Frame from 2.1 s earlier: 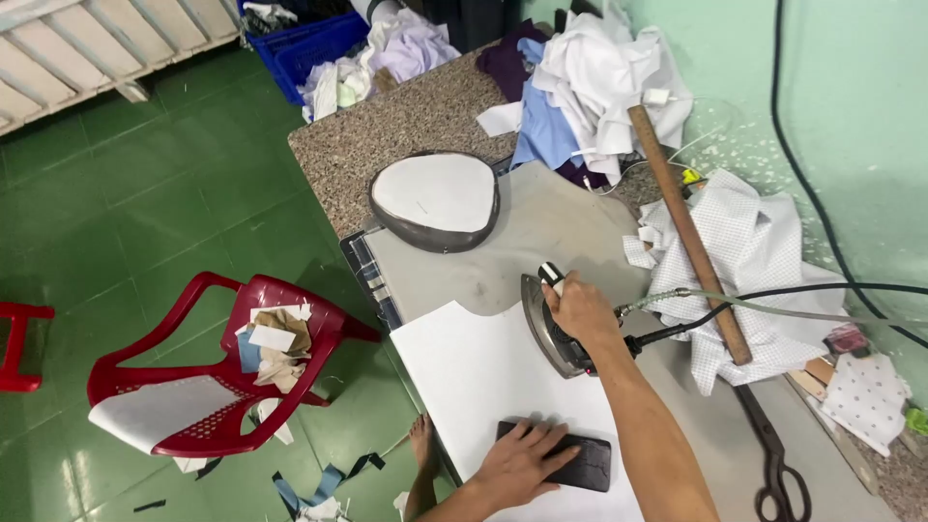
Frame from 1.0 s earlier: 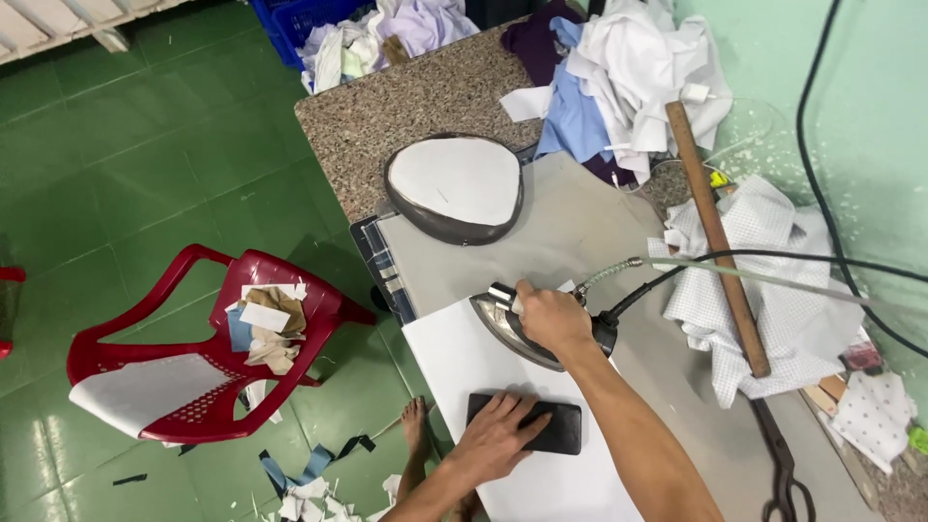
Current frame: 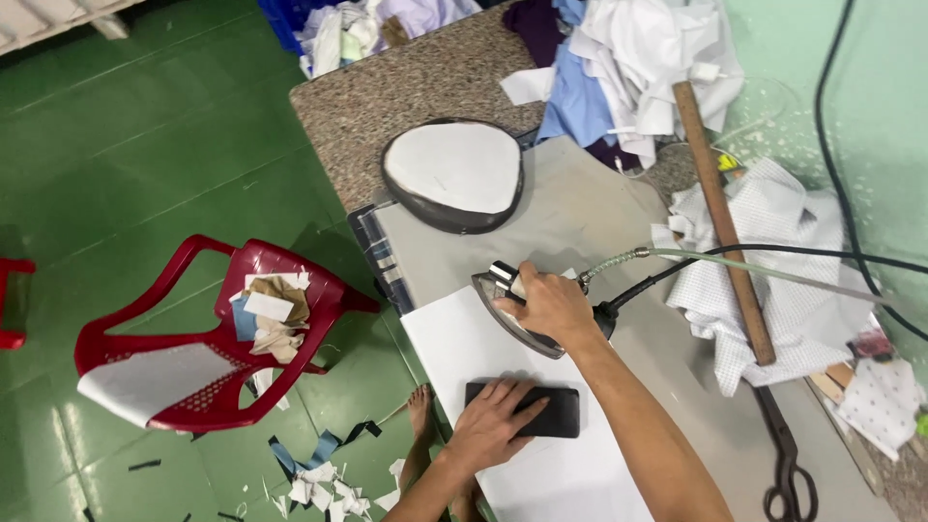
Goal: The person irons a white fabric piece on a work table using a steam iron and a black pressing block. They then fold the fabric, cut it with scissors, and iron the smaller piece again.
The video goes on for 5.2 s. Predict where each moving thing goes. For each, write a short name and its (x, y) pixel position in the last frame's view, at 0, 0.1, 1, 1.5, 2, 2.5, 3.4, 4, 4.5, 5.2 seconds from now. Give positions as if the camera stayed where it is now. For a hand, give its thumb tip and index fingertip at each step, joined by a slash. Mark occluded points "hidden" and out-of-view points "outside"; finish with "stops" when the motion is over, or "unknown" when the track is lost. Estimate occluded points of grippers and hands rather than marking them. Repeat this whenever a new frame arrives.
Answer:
steam iron: (531, 312) (542, 320) (593, 347) (652, 498) outside outside outside outside (512, 428) (552, 509)
black pressing block: (523, 409) (521, 407) (495, 375) (576, 339) (603, 415) (651, 444) (762, 447) (524, 375) (471, 315) (472, 316)
left hand: (535, 436)/(545, 398) (529, 434)/(545, 395) (500, 406)/(520, 367) (585, 366)/(612, 336) (592, 441)/(633, 435) (634, 468)/(676, 469) (758, 477)/(799, 468) (535, 402)/(553, 369) (476, 314)/(487, 299) (478, 317)/(487, 302)
right hand: (491, 302)/(531, 283) (514, 295)/(545, 288) (605, 305)/(621, 326) (695, 465)/(693, 494) outside outside outside outside (469, 415)/(499, 411) (537, 473)/(554, 490)

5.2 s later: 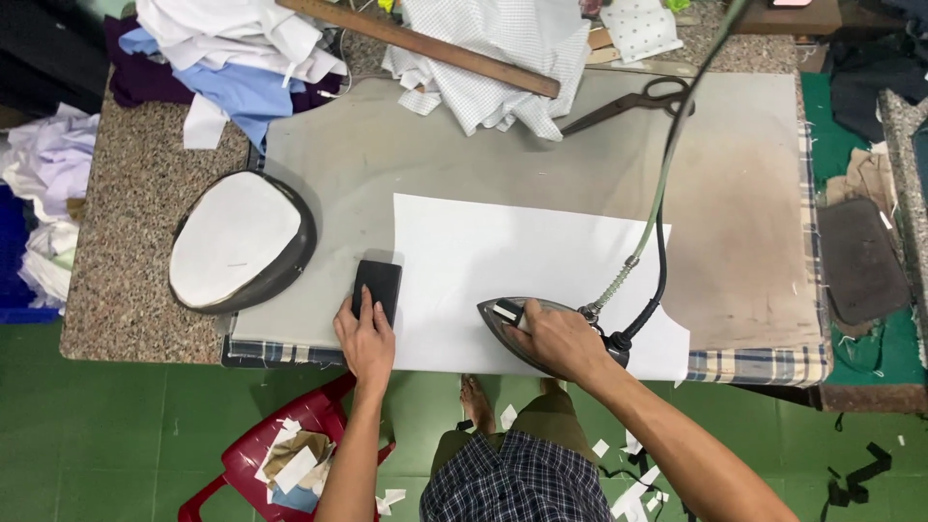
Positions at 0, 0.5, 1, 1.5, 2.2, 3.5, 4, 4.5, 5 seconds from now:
steam iron: (548, 336) (624, 321) (764, 251) (773, 217) (768, 223) (768, 223) (768, 220) (787, 241) (569, 313)
black pressing block: (374, 307) (372, 309) (472, 272) (537, 148) (525, 125) hidden hidden hidden hidden
white fabric piece: (529, 283) (529, 283) (529, 283) (529, 283) (517, 296) (534, 168) (525, 158) stops
left hand: (375, 304)/(367, 288) (400, 310)/(364, 287) (498, 286)/(487, 250) (562, 159)/(561, 125) (436, 228)/(429, 224) (441, 277)/(415, 243) (436, 302)/(402, 271) (489, 301)/(456, 269) (465, 295)/(442, 264)
right hand: (510, 334)/(533, 326) (592, 303)/(614, 300) (769, 209)/(783, 225) (795, 252)/(811, 218) (607, 249)/(624, 220) (619, 331)/(632, 294) (772, 255)/(817, 215) (789, 217)/(804, 210) (543, 331)/(544, 300)

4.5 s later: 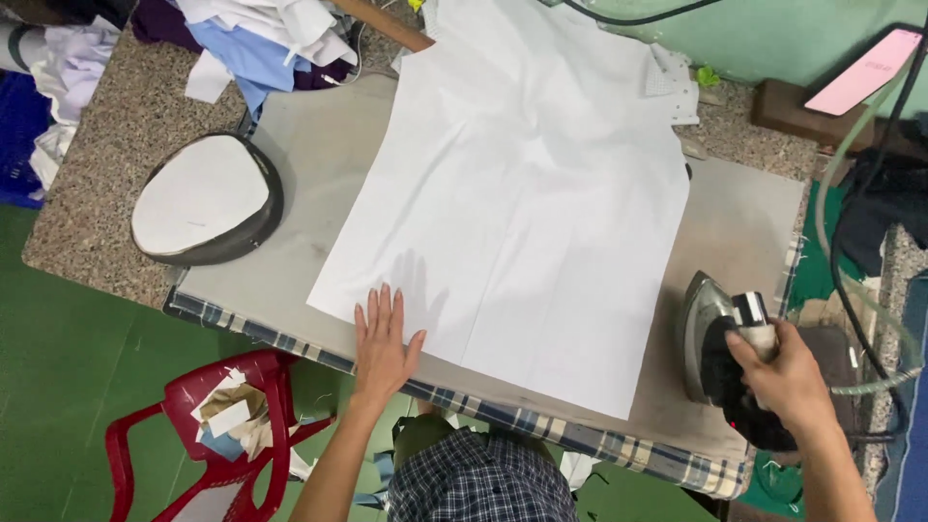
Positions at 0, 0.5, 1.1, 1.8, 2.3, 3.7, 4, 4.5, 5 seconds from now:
steam iron: (732, 355) (497, 364) (350, 312) (530, 378) (570, 375) (442, 268) (503, 268) (500, 276) (460, 337)
left hand: (422, 331)/(398, 291) (404, 316)/(393, 279) (284, 316)/(255, 281) (440, 318)/(421, 279) (402, 262)/(384, 227) (424, 256)/(409, 211) (373, 251)/(369, 204) (183, 516)/(186, 449) (344, 306)/(340, 256)
right hand: (733, 336)/(756, 331) (463, 377)/(475, 345) (311, 319)/(333, 295) (496, 383)/(517, 364) (540, 377)/(556, 355) (425, 242)/(450, 255) (485, 239)/(511, 254) (477, 257)/(507, 256) (419, 332)/(448, 325)

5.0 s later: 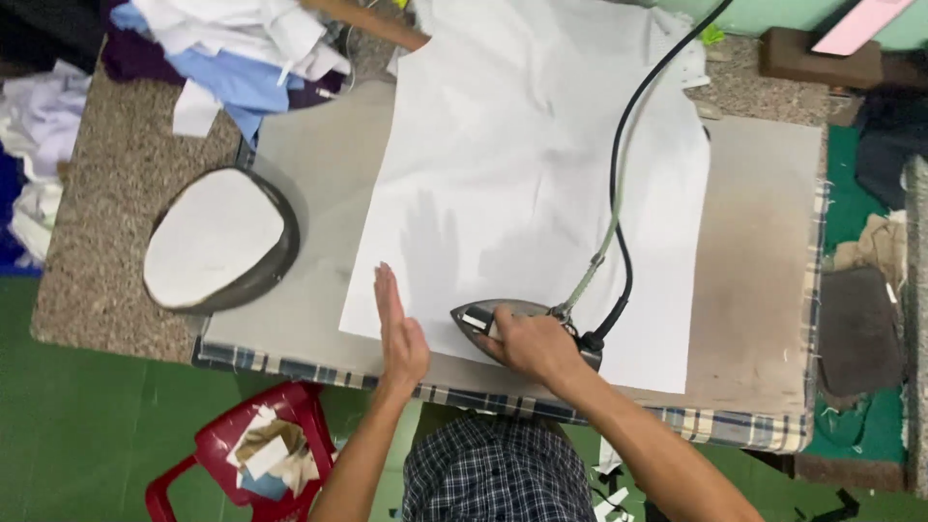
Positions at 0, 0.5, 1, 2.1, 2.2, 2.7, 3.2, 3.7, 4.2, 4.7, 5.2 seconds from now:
steam iron: (519, 336) (631, 302) (674, 347) (784, 319) (784, 320) (785, 320) (785, 320) (785, 320) (773, 332) (531, 393) (514, 294)
white fabric piece: (536, 188) (536, 188) (536, 188) (536, 188) (536, 188) (537, 197) (533, 207) (522, 260) (524, 245) stops
left hand: (406, 325)/(389, 274) (510, 282)/(489, 242) (503, 277)/(485, 242) (480, 293)/(459, 257) (479, 293)/(459, 256) (445, 262)/(425, 227) (428, 291)/(412, 252) (423, 357)/(403, 311) (560, 351)/(542, 306) (441, 321)/(419, 281) (432, 313)/(407, 273)
right hand: (480, 339)/(505, 326) (621, 267)/(639, 279) (649, 329)/(666, 324) (798, 275)/(824, 293) (799, 274)/(828, 295) (623, 281)/(647, 255) (586, 332)/(609, 301) (684, 369)/(729, 343) (773, 312)/(796, 303) (507, 398)/(520, 365) (488, 295)/(511, 276)

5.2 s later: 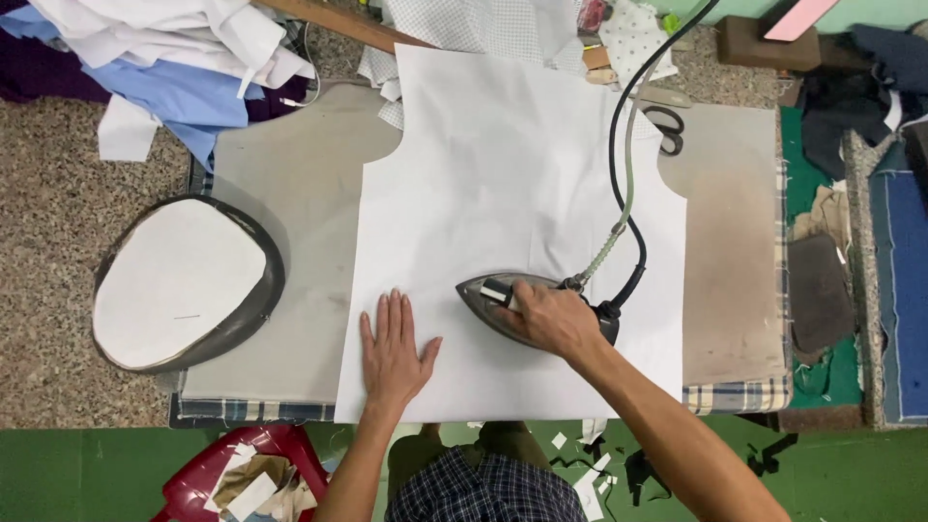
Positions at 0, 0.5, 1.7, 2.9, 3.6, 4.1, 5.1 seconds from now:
steam iron: (526, 309) (522, 248) (543, 379) (453, 312) (367, 195) (451, 258) (611, 352)
left hand: (441, 338)/(407, 299) (440, 336)/(406, 298) (434, 337)/(407, 302) (383, 322)/(334, 304) (386, 321)/(330, 302) (414, 321)/(361, 296) (560, 267)/(585, 237)
right hand: (501, 314)/(521, 291) (499, 243)/(519, 228) (515, 371)/(535, 366) (421, 331)/(435, 298) (329, 193)/(357, 169) (423, 224)/(453, 233) (611, 312)/(617, 324)

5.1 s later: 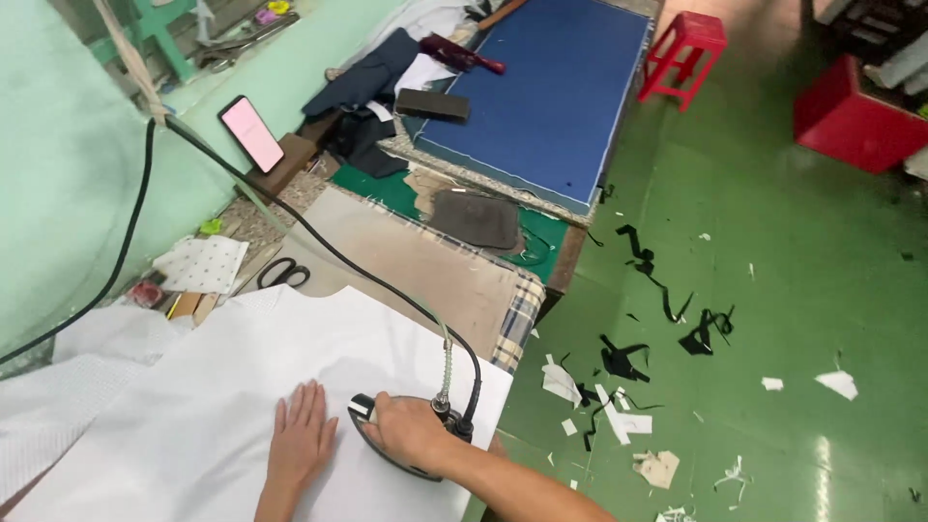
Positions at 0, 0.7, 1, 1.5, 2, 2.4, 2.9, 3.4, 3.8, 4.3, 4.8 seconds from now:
steam iron: (406, 432) (375, 434) (385, 427) (431, 375) (447, 269) (437, 269) (436, 273) (436, 273) (444, 271) (427, 383) outside
white fabric piece: (276, 421) (276, 421) (276, 421) (276, 421) (276, 421) (276, 421) (326, 477) (335, 489) stops
left hand: (336, 422)/(323, 387) (305, 397)/(309, 361) (269, 468)/(246, 430) outside outside outside outside outside outside outside outside
right hand: (363, 425)/(384, 416) (327, 427)/(360, 418) (327, 421)/(360, 413) (396, 374)/(418, 359) (419, 254)/(441, 246) (461, 282)/(443, 248) (432, 466)/(399, 443) (452, 332)/(444, 288) (441, 259)/(436, 238) (413, 388)/(398, 362) outside

